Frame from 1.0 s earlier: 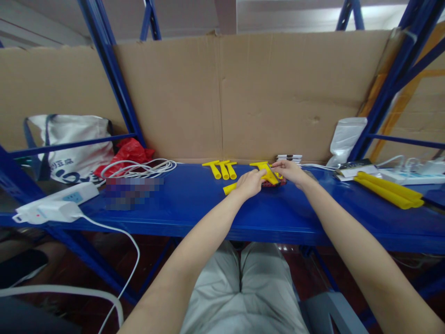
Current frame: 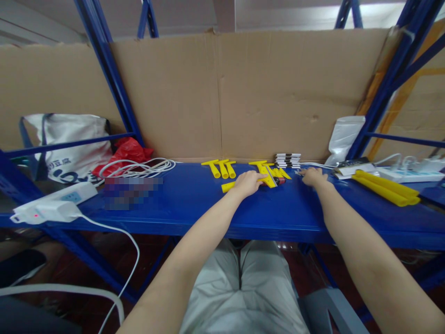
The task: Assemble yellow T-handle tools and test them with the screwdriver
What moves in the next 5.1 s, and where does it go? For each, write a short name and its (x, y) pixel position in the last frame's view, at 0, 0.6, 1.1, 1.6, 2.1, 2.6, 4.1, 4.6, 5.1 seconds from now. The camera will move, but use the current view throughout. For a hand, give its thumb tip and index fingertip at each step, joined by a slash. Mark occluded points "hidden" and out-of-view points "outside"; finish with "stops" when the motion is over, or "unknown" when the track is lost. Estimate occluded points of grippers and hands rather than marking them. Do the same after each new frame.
yellow T-handle tool: (254, 180) (254, 180) (255, 180) (255, 181) (254, 180) (255, 180) (251, 166) (240, 172) (246, 184)
left hand: (262, 181)/(266, 176) (264, 181)/(266, 175) (264, 182)/(268, 177) (266, 182)/(271, 178) (266, 182)/(272, 178) (265, 181)/(270, 175) (251, 168)/(255, 158) (247, 162)/(250, 162) (256, 175)/(256, 173)
right hand: (302, 176)/(297, 173) (298, 174)/(297, 174) (285, 168)/(284, 170) (269, 170)/(270, 173) (270, 170)/(269, 172) (270, 166)/(270, 161) (304, 174)/(301, 172) (303, 177)/(299, 174) (298, 174)/(297, 176)

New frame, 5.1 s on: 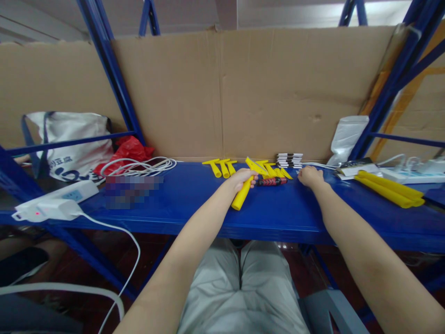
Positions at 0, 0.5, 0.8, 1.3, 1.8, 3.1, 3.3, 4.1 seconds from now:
red and black screwdriver: (271, 181) (271, 181) (271, 181) (271, 181) (271, 181) (290, 156) (293, 152) (291, 153)
right hand: (300, 174)/(299, 176) (285, 169)/(283, 171) (267, 171)/(269, 173) (267, 172)/(269, 174) (264, 170)/(264, 167) (294, 145)/(298, 149) (306, 139)/(305, 142) (303, 139)/(300, 143)

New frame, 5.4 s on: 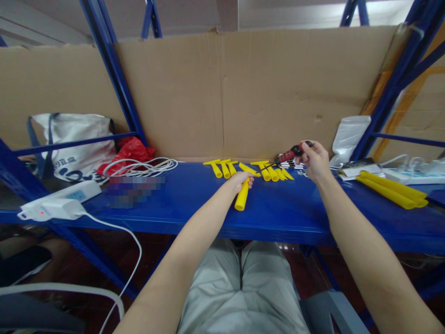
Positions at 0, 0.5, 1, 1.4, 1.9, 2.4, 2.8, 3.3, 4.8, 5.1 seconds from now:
right hand: (301, 142)/(302, 144) (307, 139)/(309, 144) (305, 140)/(307, 143) (299, 144)/(299, 149) (298, 144)/(296, 150) (297, 144)/(302, 154) (296, 145)/(297, 152) (296, 146)/(301, 153) (297, 146)/(303, 153) (298, 146)/(298, 151)

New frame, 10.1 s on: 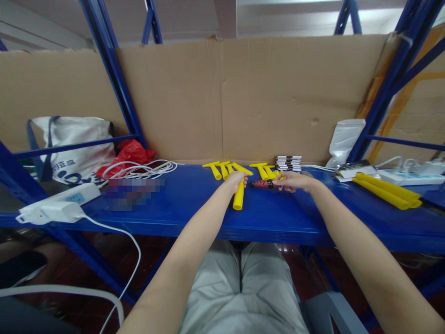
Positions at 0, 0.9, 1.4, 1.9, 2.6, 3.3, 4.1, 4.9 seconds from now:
yellow T-handle tool: (240, 187) (244, 184) (248, 183) (249, 184) (254, 179) (258, 176) stops
left hand: (247, 175)/(248, 174) (248, 183)/(257, 171) (252, 183)/(265, 174) (254, 183)/(265, 173) (257, 182)/(266, 174) stops
right hand: (269, 183)/(275, 183) (306, 177)/(301, 174) (300, 178)/(297, 173) (296, 177)/(295, 177) (275, 168)/(276, 170) (269, 173)/(271, 176) (269, 173)/(271, 173) (271, 170)/(271, 171)

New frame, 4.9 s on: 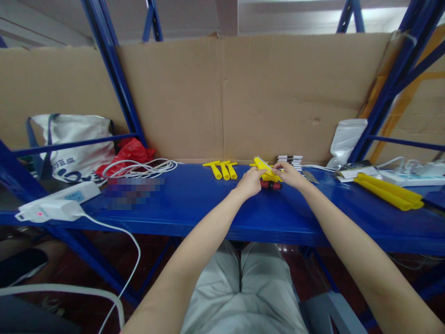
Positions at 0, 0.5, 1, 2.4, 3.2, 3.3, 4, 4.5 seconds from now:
yellow T-handle tool: (260, 173) (260, 174) (250, 176) (250, 179) (256, 189) stops
left hand: (257, 180)/(268, 172) (255, 181)/(267, 169) (254, 175)/(259, 158) (257, 173)/(252, 159) (268, 183)/(269, 168) stops

